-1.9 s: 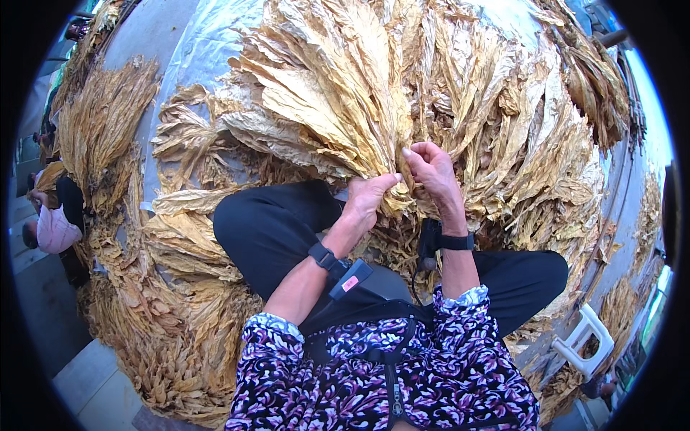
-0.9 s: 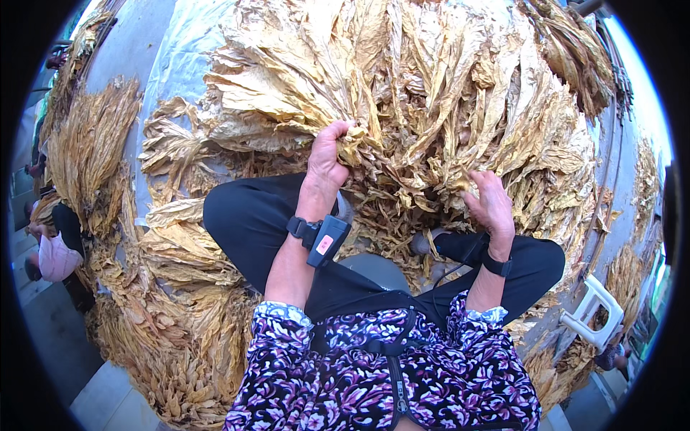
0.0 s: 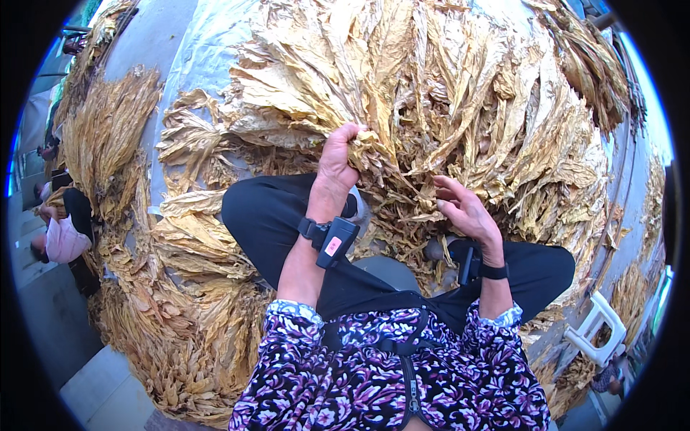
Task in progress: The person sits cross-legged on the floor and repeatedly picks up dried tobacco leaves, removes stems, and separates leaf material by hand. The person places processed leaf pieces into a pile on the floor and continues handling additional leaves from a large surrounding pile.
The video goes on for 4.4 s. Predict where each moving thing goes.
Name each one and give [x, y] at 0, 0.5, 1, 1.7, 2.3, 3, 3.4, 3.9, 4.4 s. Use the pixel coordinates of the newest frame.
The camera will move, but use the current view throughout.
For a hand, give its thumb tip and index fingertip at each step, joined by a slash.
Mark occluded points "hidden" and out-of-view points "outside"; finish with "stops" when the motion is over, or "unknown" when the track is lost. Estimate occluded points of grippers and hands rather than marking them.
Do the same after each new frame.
bundle of dried tobacco leaves: [307, 88] [304, 89] [191, 83] [196, 81] [241, 78] [245, 80] [248, 78] [250, 81] [269, 81]
long pale tan tobacco leaf: hidden hidden [364, 62] [387, 53] [385, 77] hidden hidden hidden hidden
orange-tan tobacco leaf: hidden hidden hidden hidden hidden [396, 88] [411, 92] hidden hidden
broad golden tobacco leaf: hidden hidden hidden hidden hidden hidden hidden [328, 76] [364, 74]
left hand: [356, 125]/[365, 124] [349, 134]/[361, 130] [193, 115]/[206, 113] [212, 122]/[224, 117] [263, 108]/[273, 115] [267, 108]/[281, 119] [269, 109]/[287, 116] [270, 108]/[287, 114] [298, 113]/[313, 121]
right hand: [439, 203]/[437, 180] [380, 138]/[372, 123] [362, 119]/[357, 116] [401, 138]/[404, 132] [398, 159]/[406, 140] [410, 92]/[407, 98] [425, 99]/[421, 105] [354, 145]/[367, 146] [395, 142]/[391, 132]

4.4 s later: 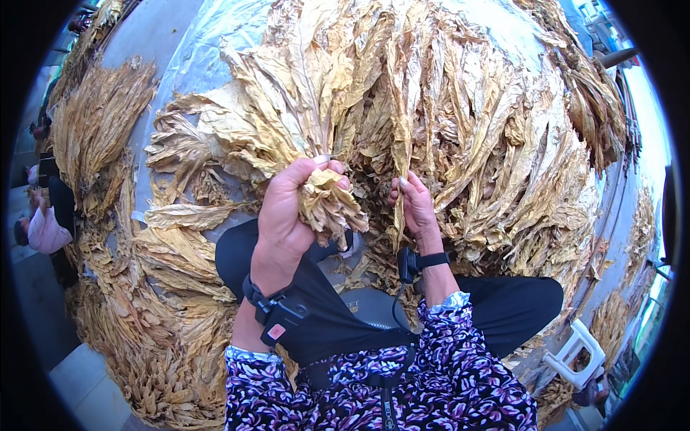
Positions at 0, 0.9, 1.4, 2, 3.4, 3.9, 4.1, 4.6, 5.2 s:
bundle of dried tobacco leaves: [282, 113] [312, 112] [307, 112] [314, 109] [311, 110] [286, 109] [277, 119] [300, 109] [263, 112]
broad golden tobacco leaf: [401, 129] [440, 153] [461, 166] [478, 179] [432, 162] [370, 120] [368, 116] [354, 106] hidden
small orange-brown tobacco leaf: hidden hidden hidden hidden hidden [398, 157] [398, 157] [393, 143] [388, 134]
left hand: [313, 156]/[329, 167] [375, 162]/[384, 164] [370, 167]/[378, 169] [364, 167]/[371, 169] [357, 137]/[370, 140] [340, 118]/[351, 118] [320, 122]/[337, 124] [363, 154]/[371, 148] [300, 142]/[310, 154]
right hand: [401, 181]/[397, 169] [415, 197]/[405, 180] [433, 171]/[424, 170] [449, 173]/[444, 173] [391, 218]/[382, 227] [423, 287]/[429, 277] [416, 244]/[426, 217] [390, 151]/[382, 136] [379, 193]/[397, 189]

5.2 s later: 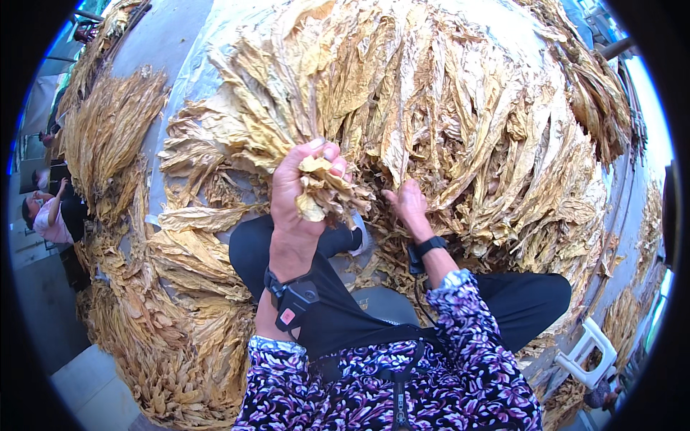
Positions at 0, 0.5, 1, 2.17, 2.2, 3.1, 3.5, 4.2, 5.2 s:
bundle of dried tobacco leaves: [275, 113] [224, 113] [213, 110] [302, 122] [300, 121] [296, 126] [289, 123] [284, 115] [239, 102]
small orange-brown tobacco leaf: [396, 135] [488, 116] [494, 129] stops
large yellow tobacco leaf: hidden [334, 85] [341, 74] [402, 89] [400, 92] [364, 119] [341, 99] [336, 90] hidden
left hand: [309, 139]/[319, 150] [239, 146]/[252, 157] [233, 154]/[252, 168] [347, 163]/[358, 166] [350, 161]/[361, 165] [354, 147]/[360, 150] [343, 139]/[349, 140] [334, 138]/[349, 140] [259, 155]/[272, 173]
right hand: [388, 193]/[406, 188] [476, 170]/[473, 172] [345, 129]/[343, 135] [397, 164]/[403, 146] [396, 165]/[403, 146] [399, 212]/[395, 222] [432, 226]/[418, 205] [410, 218]/[400, 194] [352, 134]/[362, 135]

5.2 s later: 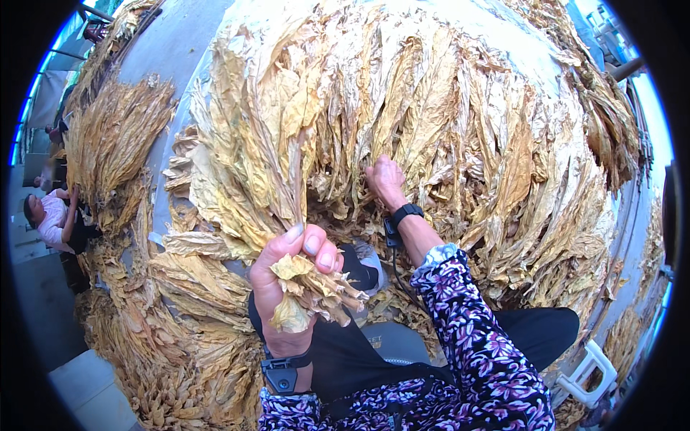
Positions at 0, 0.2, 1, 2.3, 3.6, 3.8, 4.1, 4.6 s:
bundle of dried tobacco leaves: [257, 156] [265, 159] [309, 175] [318, 179] [322, 160] [326, 163] [326, 181] [334, 191]
wrinkled yellow-tan tobacco leaf: [394, 102] [423, 107] [468, 158] [479, 163] stops
broad pale tan tobacco leaf: [429, 102] [429, 102] [429, 102] [427, 138] [416, 173] [418, 188] hidden hidden
left hand: [284, 224]/[300, 248] [287, 221]/[303, 243] [328, 224]/[348, 235] [363, 227]/[376, 234] [387, 223]/[395, 224] [391, 232]/[401, 235] [380, 253]/[389, 260] [367, 274]/[375, 283]
right hand: [368, 167]/[379, 169] [409, 168]/[412, 171] [456, 205]/[457, 203] [401, 200]/[404, 204] [416, 264]/[409, 255] [414, 269]/[406, 261] [437, 261]/[433, 232] [400, 223]/[400, 218]

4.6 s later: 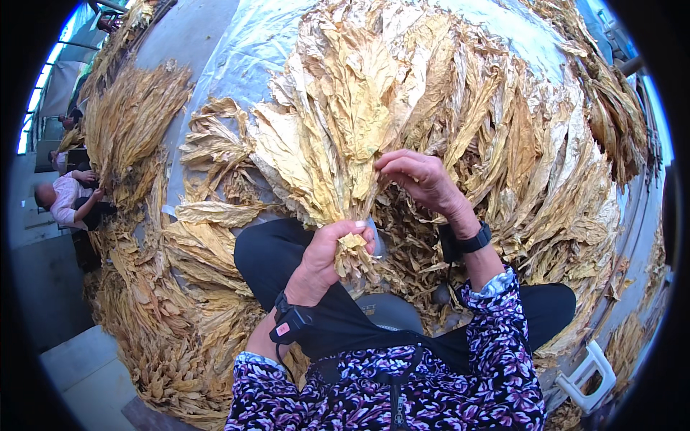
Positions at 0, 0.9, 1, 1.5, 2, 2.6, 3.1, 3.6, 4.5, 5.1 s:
bundle of dried tobacco leaves: [329, 145] [339, 138] [338, 140] [337, 144] [332, 148] [329, 151] [247, 131] [238, 103] [308, 110] [274, 134]
slender cream tobacco leaf: hidden hidden hidden hidden hidden hidden hidden [352, 72] [432, 118] [388, 152]
left hand: [357, 223]/[363, 232] [355, 225]/[359, 234] [352, 228]/[356, 237] [346, 232]/[348, 241] [344, 234]/[346, 244] [345, 236]/[350, 236] [230, 208]/[235, 228] [249, 170]/[264, 185] [314, 160]/[323, 170] [311, 175]/[322, 183]
right hand: [389, 177]/[388, 172] [397, 152]/[399, 141] [404, 143]/[408, 139] [412, 127]/[404, 109] [506, 108]/[508, 105] [446, 172]/[443, 145] [412, 175]/[416, 163] [355, 129]/[360, 134] [420, 188]/[414, 185] [425, 202]/[421, 197]

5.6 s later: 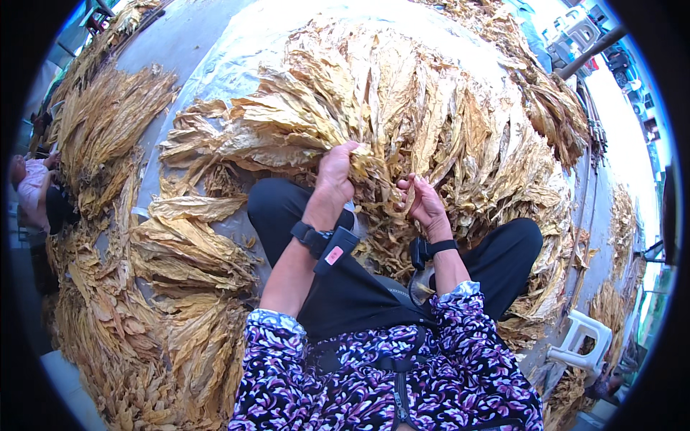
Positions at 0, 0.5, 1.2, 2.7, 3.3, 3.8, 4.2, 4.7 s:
bundle of dried tobacco leaves: [307, 116] [324, 137] [270, 84] [310, 138] [305, 142] [303, 135] [294, 136] [291, 138]
slender cream tobacco leaf: [379, 135] [444, 146] [388, 117] hidden hidden hidden hidden hidden
crinkled yellow tobacco leaf: hidden hidden [433, 114] [382, 116] [386, 113] [397, 112] [334, 85] hidden
left hand: [353, 143]/[361, 146] [366, 192]/[367, 193] [269, 136]/[279, 146] [360, 189]/[364, 190] [360, 193]/[347, 185] [354, 179]/[354, 176] [349, 164]/[362, 165] [354, 173]/[358, 175]
right hand: [417, 178]/[411, 176] [402, 188]/[394, 185] [430, 153]/[439, 147] [384, 151]/[375, 153] [381, 153]/[372, 155] [382, 168]/[373, 170] [374, 191]/[369, 182] [398, 168]/[401, 164]

